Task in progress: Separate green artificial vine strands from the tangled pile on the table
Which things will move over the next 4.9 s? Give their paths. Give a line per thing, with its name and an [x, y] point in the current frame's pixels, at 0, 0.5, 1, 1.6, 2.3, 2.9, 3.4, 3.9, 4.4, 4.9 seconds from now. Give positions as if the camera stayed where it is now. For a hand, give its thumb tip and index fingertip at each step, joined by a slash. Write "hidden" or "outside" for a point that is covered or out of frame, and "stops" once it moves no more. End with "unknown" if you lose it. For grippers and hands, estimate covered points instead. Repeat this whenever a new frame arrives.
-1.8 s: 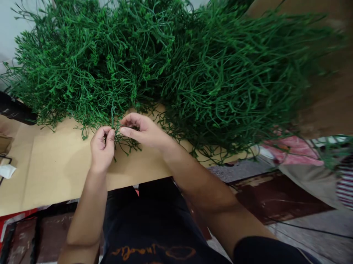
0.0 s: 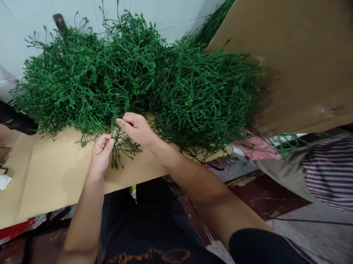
left hand: [115, 139]/[112, 142] [111, 149]/[111, 150] [115, 137]/[113, 140] [118, 138]/[116, 145] [120, 141]/[118, 148] [118, 141]/[116, 148] [117, 137]/[115, 145] [119, 137]/[116, 146] [124, 138]/[123, 147] [126, 137]/[124, 145]
right hand: [116, 121]/[130, 130] [155, 71]/[158, 91] [132, 119]/[132, 111] [120, 135]/[126, 138] [119, 133]/[126, 140] [126, 106]/[133, 114] [128, 117]/[133, 123] [120, 139]/[129, 145] [126, 150]/[140, 154] [121, 142]/[133, 148]

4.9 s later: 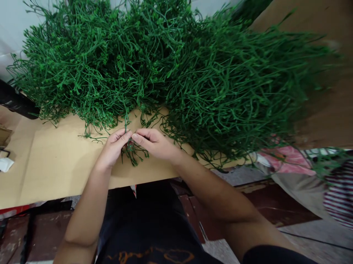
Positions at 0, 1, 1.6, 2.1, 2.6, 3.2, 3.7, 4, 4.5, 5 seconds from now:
small bunch of green artificial vine strands: [131, 148] [127, 142] [129, 139] [121, 141] [125, 139] [124, 139] [126, 141] [120, 140] [127, 140] [124, 140]
left hand: [135, 132]/[132, 139] [122, 124]/[125, 128] [125, 124]/[126, 130] [113, 118]/[114, 127] [122, 121]/[121, 127] [121, 120]/[120, 125] [121, 120]/[121, 128] [114, 118]/[114, 126] [119, 120]/[119, 126] [118, 118]/[119, 124]
right hand: [130, 137]/[142, 145] [122, 138]/[128, 132] [132, 126]/[133, 132] [125, 140]/[133, 153] [122, 135]/[127, 133] [121, 134]/[129, 134] [124, 134]/[129, 139] [117, 154]/[124, 160] [132, 118]/[138, 124] [119, 133]/[122, 136]

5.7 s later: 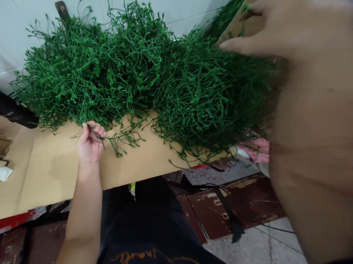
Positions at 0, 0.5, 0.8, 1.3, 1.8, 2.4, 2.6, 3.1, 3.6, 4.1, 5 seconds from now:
small bunch of green artificial vine strands: [120, 139] [120, 139] [122, 142] [118, 149] [119, 135] [112, 135] [111, 135] [112, 133] [111, 133] [112, 131] [112, 136]
left hand: [84, 118]/[93, 125] [73, 123]/[81, 142] [82, 137]/[84, 153] [61, 129]/[73, 143] [111, 130]/[109, 123] [112, 131]/[105, 127] [112, 134]/[106, 126] [115, 129]/[113, 129] [114, 130]/[114, 128] [112, 128]/[112, 127] unknown

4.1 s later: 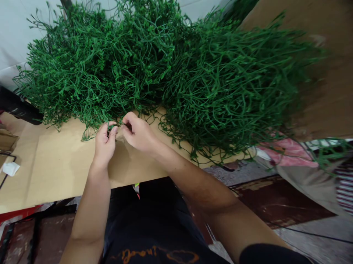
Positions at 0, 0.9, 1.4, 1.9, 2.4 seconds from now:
small bunch of green artificial vine strands: [116, 130] [117, 135] [117, 138] [122, 138] [124, 137]
right hand: [122, 126]/[123, 127] [108, 186]/[111, 192] [112, 131]/[124, 131] [112, 126]/[119, 127] [121, 126]/[124, 127]

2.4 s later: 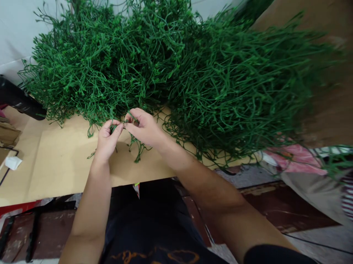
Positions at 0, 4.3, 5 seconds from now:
small bunch of green artificial vine strands: [128, 136] [128, 127] [124, 132]
left hand: [125, 124]/[121, 127] [122, 126]/[122, 122] [115, 118]/[117, 129]

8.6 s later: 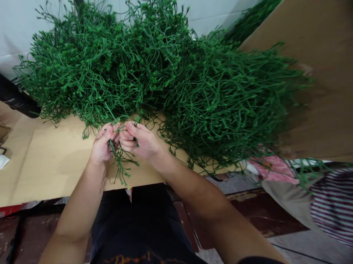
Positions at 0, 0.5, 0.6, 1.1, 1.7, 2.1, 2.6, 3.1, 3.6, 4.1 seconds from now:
small bunch of green artificial vine strands: [119, 153] [102, 154] [105, 149] [103, 139] [127, 129] [124, 134] [123, 134] [132, 140] [136, 140] [131, 144]
short green vine piece: hidden hidden hidden [176, 175] [176, 175] [176, 175] [176, 175] [173, 163] [158, 138] hidden
left hand: [112, 126]/[111, 139] [87, 115]/[93, 132] [85, 113]/[93, 129] [104, 117]/[101, 123] [91, 118]/[90, 120] [113, 127]/[116, 119] [114, 125]/[117, 125] [126, 131]/[127, 131] [131, 139]/[129, 134] [129, 138]/[129, 135]
right hand: [123, 122]/[133, 136] [196, 62]/[208, 94] unknown

